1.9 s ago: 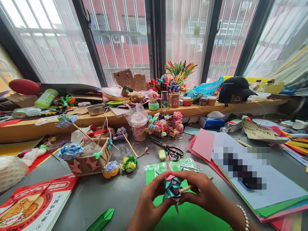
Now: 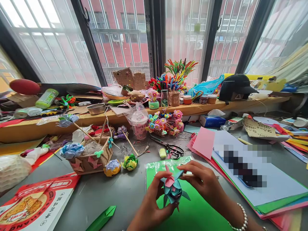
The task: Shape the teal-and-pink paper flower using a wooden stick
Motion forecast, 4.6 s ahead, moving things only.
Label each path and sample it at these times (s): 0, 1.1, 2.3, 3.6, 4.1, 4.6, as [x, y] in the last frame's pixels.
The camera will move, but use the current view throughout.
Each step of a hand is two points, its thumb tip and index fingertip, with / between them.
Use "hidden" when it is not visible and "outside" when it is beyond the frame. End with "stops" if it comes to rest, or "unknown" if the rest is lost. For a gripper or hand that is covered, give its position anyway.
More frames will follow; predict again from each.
teal-and-pink paper flower: [173, 188] [175, 175] [174, 171] [173, 167] [173, 167] [170, 174]
wooden stick: [200, 178] [204, 179] [194, 189] stops
left hand: [178, 204]/[171, 178] [156, 193]/[168, 170] [167, 185]/[172, 176] [170, 189]/[174, 177] [168, 189]/[174, 178] [166, 188]/[172, 181]
right hand: [183, 176]/[178, 171] [186, 175]/[184, 173] [177, 183]/[171, 177] [182, 183]/[174, 178] [181, 183]/[173, 177] [180, 184]/[171, 180]

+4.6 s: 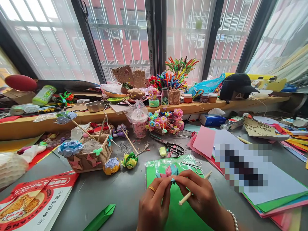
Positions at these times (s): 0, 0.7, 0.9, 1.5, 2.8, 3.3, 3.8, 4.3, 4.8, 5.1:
teal-and-pink paper flower: [171, 173] [177, 197] [176, 199] [177, 205] [176, 193] [178, 197] [179, 199] [178, 203] [178, 207] [177, 204]
left hand: [166, 187]/[172, 179] [167, 183]/[170, 190] [168, 182]/[171, 191] [174, 185]/[176, 194] [171, 192]/[177, 193] [173, 195]/[178, 197] [177, 199]/[183, 201] [177, 199]/[177, 204] [176, 203]/[176, 204] [172, 198]/[175, 201]
right hand: [180, 183]/[171, 178] [178, 183]/[180, 190] [176, 185]/[180, 190] [176, 189]/[172, 188] [181, 191]/[176, 186] [182, 192]/[179, 190] [182, 192]/[182, 200] [180, 194]/[181, 201] [180, 202]/[181, 201] [179, 193]/[180, 200]

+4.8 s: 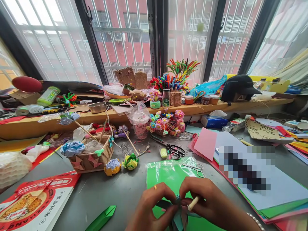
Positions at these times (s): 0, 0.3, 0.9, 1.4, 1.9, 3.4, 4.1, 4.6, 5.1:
teal-and-pink paper flower: [179, 211] [178, 208] [178, 201] [174, 196] [175, 191] [176, 199] [176, 203] stops
wooden stick: [198, 198] [199, 194] [202, 197] [202, 200] [204, 198] [204, 198] [196, 188] stops
left hand: [176, 207]/[177, 208] [173, 201]/[176, 205] [173, 205]/[180, 203] [169, 201]/[176, 203] [169, 198]/[176, 198] [167, 193]/[173, 194] [167, 195]/[170, 188] [167, 196]/[170, 187] [167, 197]/[170, 193]
right hand: [181, 206]/[182, 205] [180, 197]/[181, 203] [184, 195]/[183, 204] [184, 197]/[180, 203] [191, 205]/[181, 201] [188, 199]/[180, 198] [184, 188]/[178, 191] [184, 189]/[179, 193] [182, 188]/[177, 194]

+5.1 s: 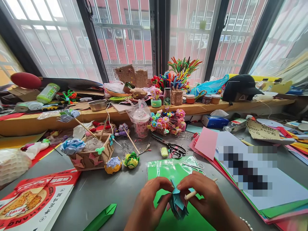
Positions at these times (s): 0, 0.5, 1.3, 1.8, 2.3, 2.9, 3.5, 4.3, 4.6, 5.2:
teal-and-pink paper flower: [178, 201] [177, 197] [178, 203] [178, 200] [176, 212] [176, 207] [168, 178] [179, 174] [177, 173] [176, 175]
wooden stick: [200, 189] [202, 192] [200, 190] [202, 194] [199, 191] [203, 194] [206, 184] [207, 192] [202, 192] [203, 183]
left hand: [169, 195]/[172, 191] [167, 191]/[170, 195] [167, 195]/[171, 202] [167, 192]/[170, 183] [175, 192]/[170, 193] [173, 194]/[170, 191] [161, 187]/[169, 185] [173, 187]/[173, 180] [180, 188]/[177, 186] [179, 187]/[175, 190]
right hand: [185, 187]/[179, 193] [183, 191]/[180, 194] [182, 192]/[180, 195] [186, 193]/[179, 193] [180, 194]/[177, 196] [184, 192]/[180, 194] [186, 176]/[186, 184] [188, 183]/[189, 188] [187, 185]/[184, 190] [183, 177]/[185, 184]

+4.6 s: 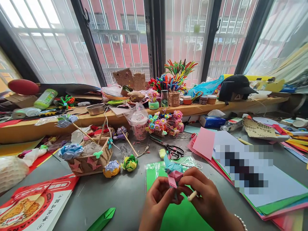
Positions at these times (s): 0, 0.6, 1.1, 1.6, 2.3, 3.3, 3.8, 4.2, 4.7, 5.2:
teal-and-pink paper flower: [174, 174] [173, 175] [173, 174] [173, 175] [171, 182] [170, 181] [170, 180] [168, 177] [171, 181] [171, 174]
wooden stick: [198, 191] [199, 183] [201, 182] [199, 185] [199, 191] [199, 193] [194, 187] [206, 181] [203, 183] [203, 180]
left hand: [177, 188]/[174, 187] [175, 188]/[172, 191] [175, 189]/[172, 192] [175, 188]/[175, 192] [174, 193]/[168, 175] [175, 193]/[164, 169] [177, 191]/[168, 169] [175, 186]/[165, 168] [178, 190]/[168, 170] [174, 191]/[164, 167]
right hand: [183, 185]/[180, 190] [180, 178]/[182, 184] [182, 177]/[182, 182] [186, 178]/[181, 183] [183, 186]/[177, 189] [185, 192]/[183, 193] [182, 187]/[180, 191] [188, 173]/[181, 165] [182, 182]/[175, 179] [185, 179]/[178, 179]

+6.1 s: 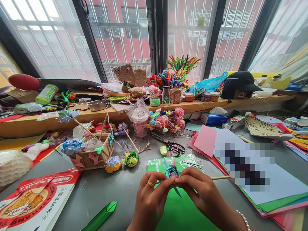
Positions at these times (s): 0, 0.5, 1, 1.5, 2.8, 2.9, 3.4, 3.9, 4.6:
teal-and-pink paper flower: [172, 175] [172, 175] [173, 176] [172, 176] [172, 183] [172, 183] [172, 181] [172, 179] [173, 174]
left hand: [167, 183]/[175, 177] [165, 185]/[174, 182] [169, 189]/[175, 185] [168, 194]/[175, 188] [177, 201]/[175, 170] [177, 200]/[174, 169] [177, 191]/[173, 172] [180, 192]/[171, 166] [182, 186]/[184, 191]
right hand: [182, 182]/[174, 182] [178, 184]/[175, 186] [175, 184]/[178, 190] [175, 184]/[177, 190] [178, 188]/[177, 192] [179, 187]/[178, 190] [182, 182]/[178, 185] [178, 185]/[175, 186] [181, 179]/[183, 184]

